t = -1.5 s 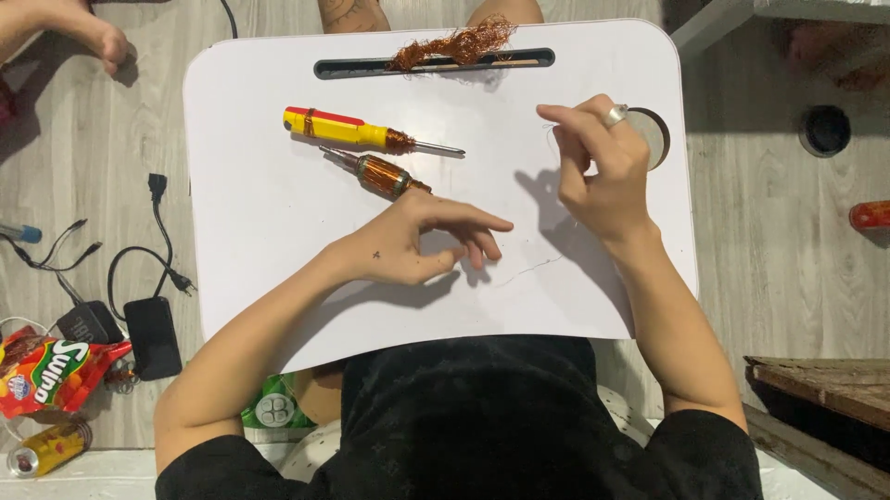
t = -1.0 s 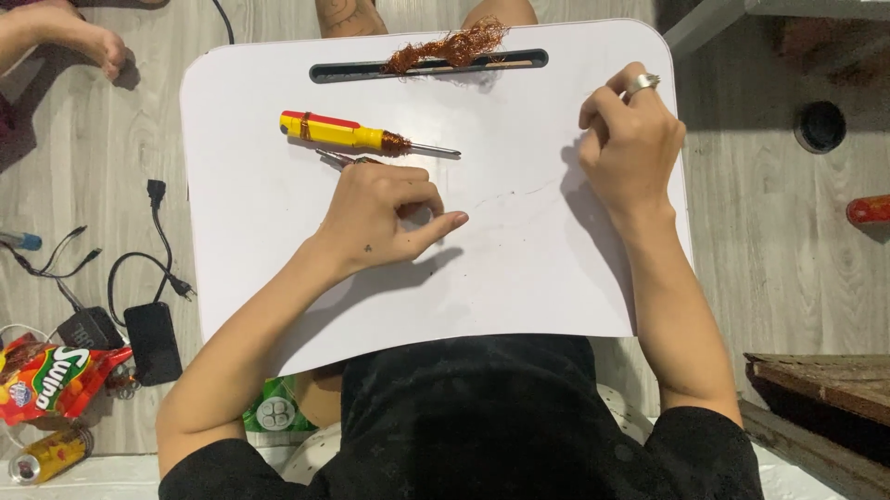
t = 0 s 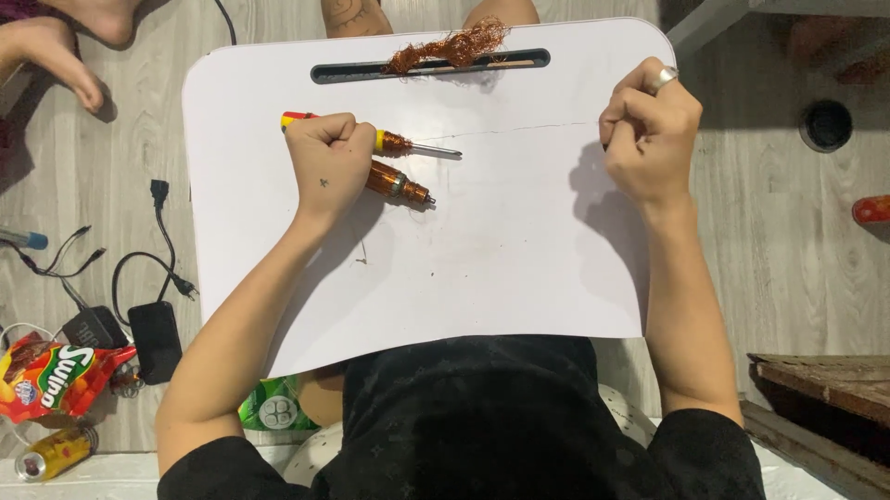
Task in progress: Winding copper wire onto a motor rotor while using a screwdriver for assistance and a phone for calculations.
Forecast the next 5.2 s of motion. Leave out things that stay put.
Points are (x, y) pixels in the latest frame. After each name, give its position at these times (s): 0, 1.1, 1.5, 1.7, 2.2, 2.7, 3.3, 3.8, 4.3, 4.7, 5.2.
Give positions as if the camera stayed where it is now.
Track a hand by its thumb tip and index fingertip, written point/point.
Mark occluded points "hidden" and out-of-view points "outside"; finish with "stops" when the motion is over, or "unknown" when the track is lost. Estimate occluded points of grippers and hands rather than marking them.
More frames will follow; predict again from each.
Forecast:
small copper wire coil: hidden hidden hidden hidden (510, 179) (501, 185) (499, 189) (492, 180) (495, 182) (485, 201) (518, 200)
left hand: (361, 132)/(344, 167) (404, 120)/(383, 145) (455, 204)/(495, 181) (476, 201)/(479, 180) (472, 187)/(470, 185) (471, 179)/(469, 182) (474, 187)/(472, 187) (475, 177)/(455, 193) (477, 186)/(472, 184) (451, 156)/(448, 156) (459, 166)/(456, 165)
right hand: (623, 124)/(607, 142) (582, 136)/(640, 192) (498, 190)/(505, 207) (495, 192)/(497, 209) (499, 188)/(496, 167) (496, 195)/(492, 172) (498, 197)/(493, 181) (487, 193)/(489, 167) (488, 185)/(481, 167) (479, 207)/(466, 190) (496, 216)/(517, 209)

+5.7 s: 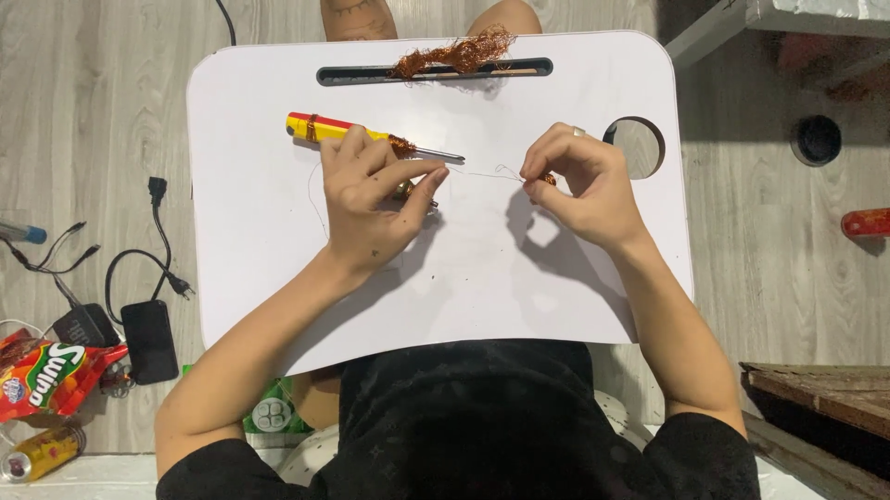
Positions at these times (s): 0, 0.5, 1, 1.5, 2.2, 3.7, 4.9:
copper-wound motor rotor: (400, 190) (400, 190) (400, 190) (400, 190) (400, 190) (399, 179) (376, 124)
small copper wire coil: (547, 181) (564, 205) (604, 132) (603, 123) (563, 127) (565, 118) (565, 118)
left hand: (445, 165)/(442, 168) (402, 126)/(402, 132) (391, 146)/(389, 143) (284, 107)/(286, 116) (494, 319)/(490, 313) (416, 198)/(425, 166) (395, 133)/(389, 86)
right hand: (524, 181)/(529, 179) (540, 216)/(539, 215) (578, 136)/(570, 121) (585, 112)/(579, 112) (544, 132)/(548, 124) (462, 219)/(463, 220) (479, 225)/(465, 225)

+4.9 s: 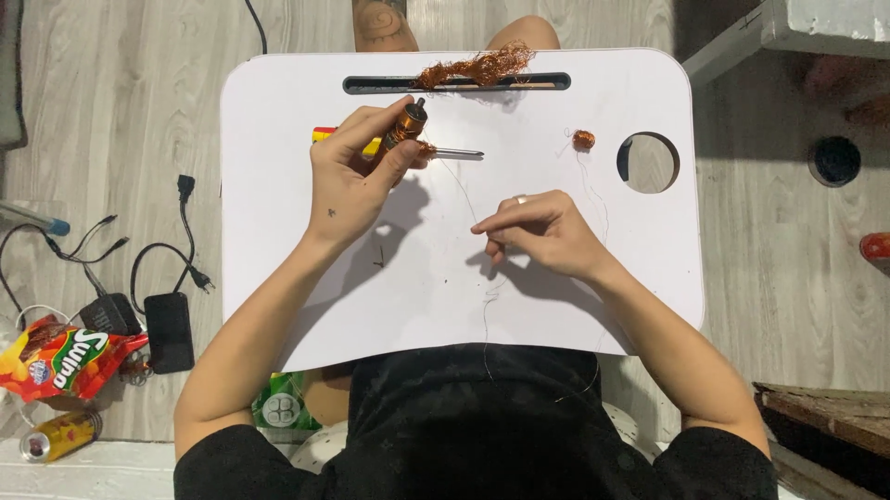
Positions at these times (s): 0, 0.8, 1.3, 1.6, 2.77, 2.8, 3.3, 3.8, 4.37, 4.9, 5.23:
copper-wound motor rotor: (402, 131) (454, 191) (433, 170) (440, 190) (450, 188) (446, 184) (444, 192) (461, 241) (437, 183) (459, 246) (449, 210)
left hand: (417, 141)/(413, 96) (464, 186)/(481, 164) (460, 176)/(464, 141) (466, 205)/(467, 159) (466, 198)/(467, 178) (465, 194)/(465, 175) (456, 217)/(446, 171) (464, 267)/(478, 210) (451, 201)/(457, 186) (464, 269)/(467, 209) (470, 224)/(468, 195)
right hand: (495, 233)/(480, 233) (490, 210)/(485, 205) (491, 217)/(480, 216) (485, 223)/(474, 222) (493, 197)/(480, 203) (493, 200)/(480, 205) (481, 222)/(470, 225) (483, 206)/(505, 205) (484, 219)/(474, 222) (480, 214)/(485, 217) (476, 220)/(479, 225)

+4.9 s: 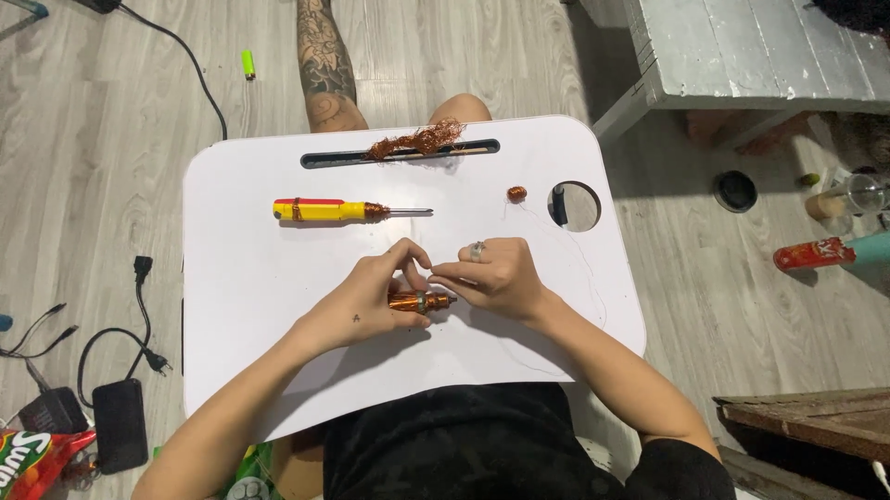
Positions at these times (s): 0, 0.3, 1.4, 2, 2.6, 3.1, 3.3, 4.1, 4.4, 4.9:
copper-wound motor rotor: (419, 301) (408, 270) (399, 255) (419, 276) (415, 283) (429, 308) (416, 276) (404, 268) (423, 300) (408, 268)
small copper wire coil: (516, 194) (516, 194) (516, 194) (516, 194) (516, 194) (516, 194) (516, 194) (559, 219) hidden hidden
left hand: (425, 323)/(424, 267) (427, 281)/(424, 255) (416, 266)/(419, 230) (428, 289)/(435, 248) (422, 296)/(427, 243) (429, 321)/(440, 246) (422, 289)/(429, 250) (425, 282)/(403, 242) (436, 319)/(426, 264) (420, 279)/(416, 242)

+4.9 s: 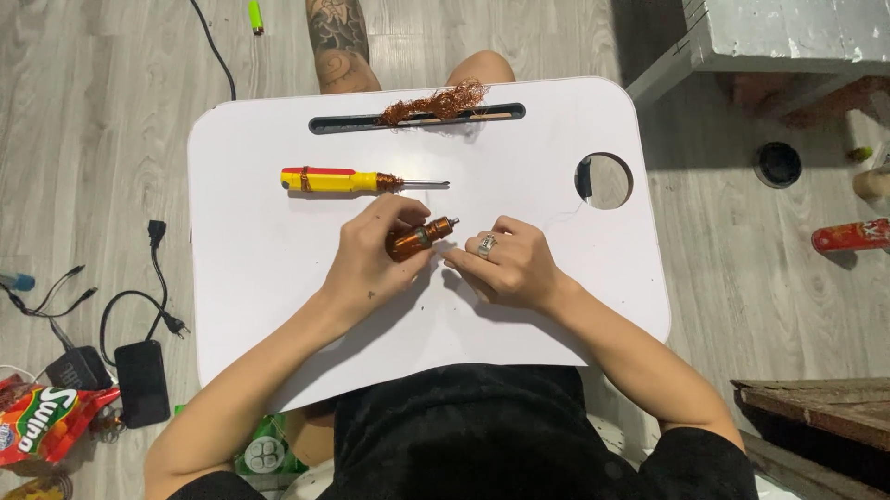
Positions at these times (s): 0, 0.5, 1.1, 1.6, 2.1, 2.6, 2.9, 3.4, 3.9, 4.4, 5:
copper-wound motor rotor: (419, 237) (432, 275) (427, 291) (427, 256) (416, 247) (421, 258) (421, 276) (419, 262) (414, 264) (418, 258) (426, 266)
small copper wire coil: hidden hidden hidden hidden hidden hidden hidden hidden (461, 226) (491, 231) hidden
left hand: (431, 249)/(427, 210) (434, 294)/(442, 241) (431, 309)/(437, 256) (445, 273)/(429, 239) (422, 255)/(419, 231) (420, 273)/(424, 230) (428, 296)/(431, 232) (430, 282)/(422, 219) (423, 291)/(420, 217) (426, 282)/(423, 209) (435, 290)/(433, 214)
right hand: (449, 252)/(455, 258) (457, 244)/(456, 248) (448, 256)/(453, 255) (458, 255)/(464, 270) (446, 271)/(443, 272) (447, 271)/(453, 271) (456, 250)/(459, 254) (459, 253)/(461, 258) (459, 256)/(452, 261) (455, 270)/(460, 273) (460, 259)/(462, 265)

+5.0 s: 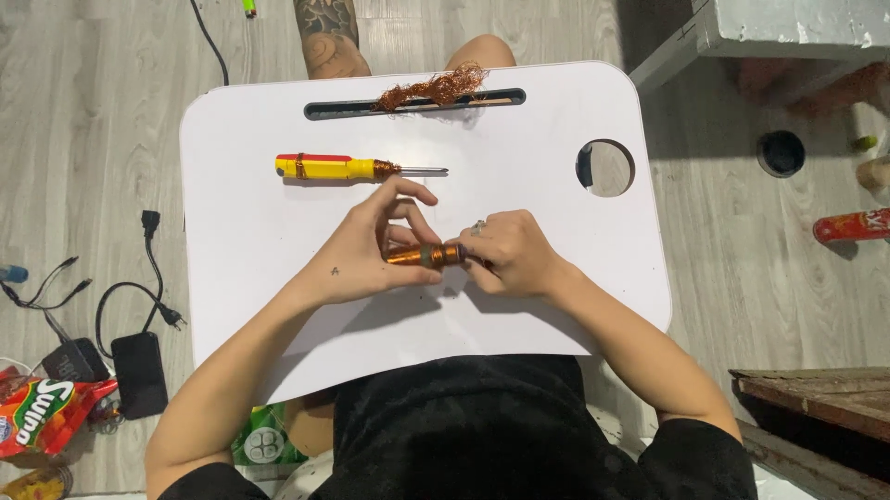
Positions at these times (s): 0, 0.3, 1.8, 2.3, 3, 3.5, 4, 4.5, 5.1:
copper-wound motor rotor: (423, 256) (422, 263) (403, 216) (399, 203) (421, 269) (403, 244) (400, 241) (401, 239) (407, 217)
left hand: (432, 280)/(429, 203) (423, 284)/(433, 230) (421, 217)/(427, 189) (415, 219)/(405, 175) (428, 295)/(427, 214) (428, 252)/(433, 216) (417, 261)/(409, 220) (418, 264)/(410, 220) (426, 225)/(407, 199)
right hand: (457, 249)/(459, 255) (450, 247)/(454, 252) (458, 237)/(451, 246) (440, 266)/(445, 275) (458, 228)/(450, 232) (451, 243)/(429, 227) (449, 237)/(437, 224) (460, 231)/(444, 225) (458, 218)/(447, 193)

